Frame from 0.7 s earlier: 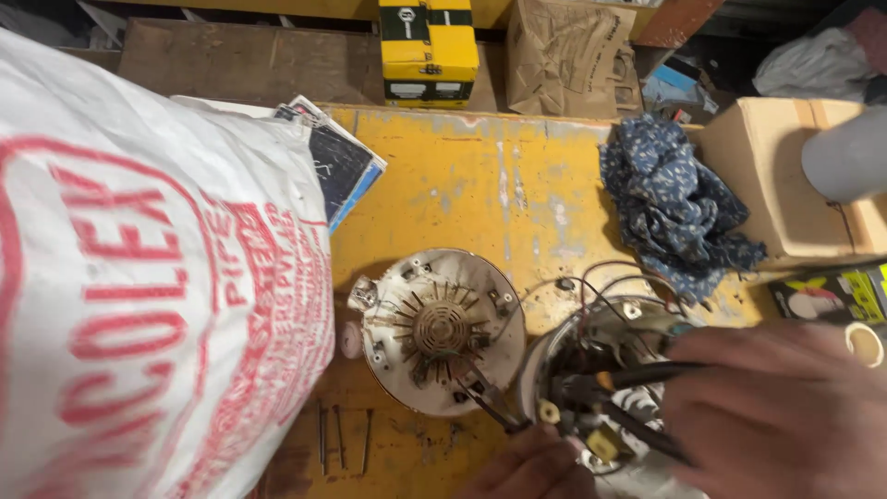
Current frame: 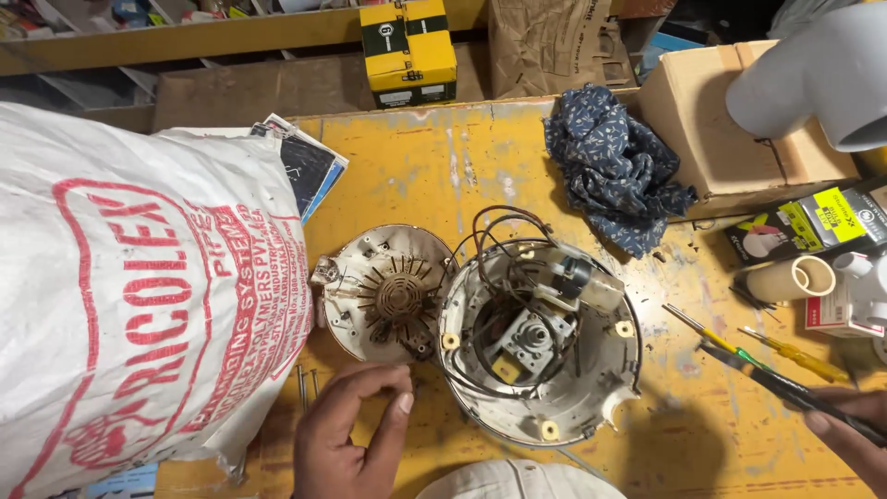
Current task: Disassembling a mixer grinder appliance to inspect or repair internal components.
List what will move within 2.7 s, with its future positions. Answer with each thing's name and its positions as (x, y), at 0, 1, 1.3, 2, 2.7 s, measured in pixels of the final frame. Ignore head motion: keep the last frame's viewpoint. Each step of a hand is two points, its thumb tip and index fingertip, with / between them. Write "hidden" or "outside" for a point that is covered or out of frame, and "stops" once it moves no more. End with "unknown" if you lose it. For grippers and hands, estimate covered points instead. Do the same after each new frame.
black-handled cutting pliers: (779, 384) (682, 410) (692, 409) stops
left hand: (401, 397)/(400, 378) (440, 470)/(427, 484) (432, 443)/(424, 441) (470, 379)/(472, 356) (495, 377)/(488, 359)
right hand: (797, 423)/(795, 414) (694, 448)/(701, 429) (697, 450)/(708, 421) (697, 424)/(701, 409) (686, 445)/(694, 438)

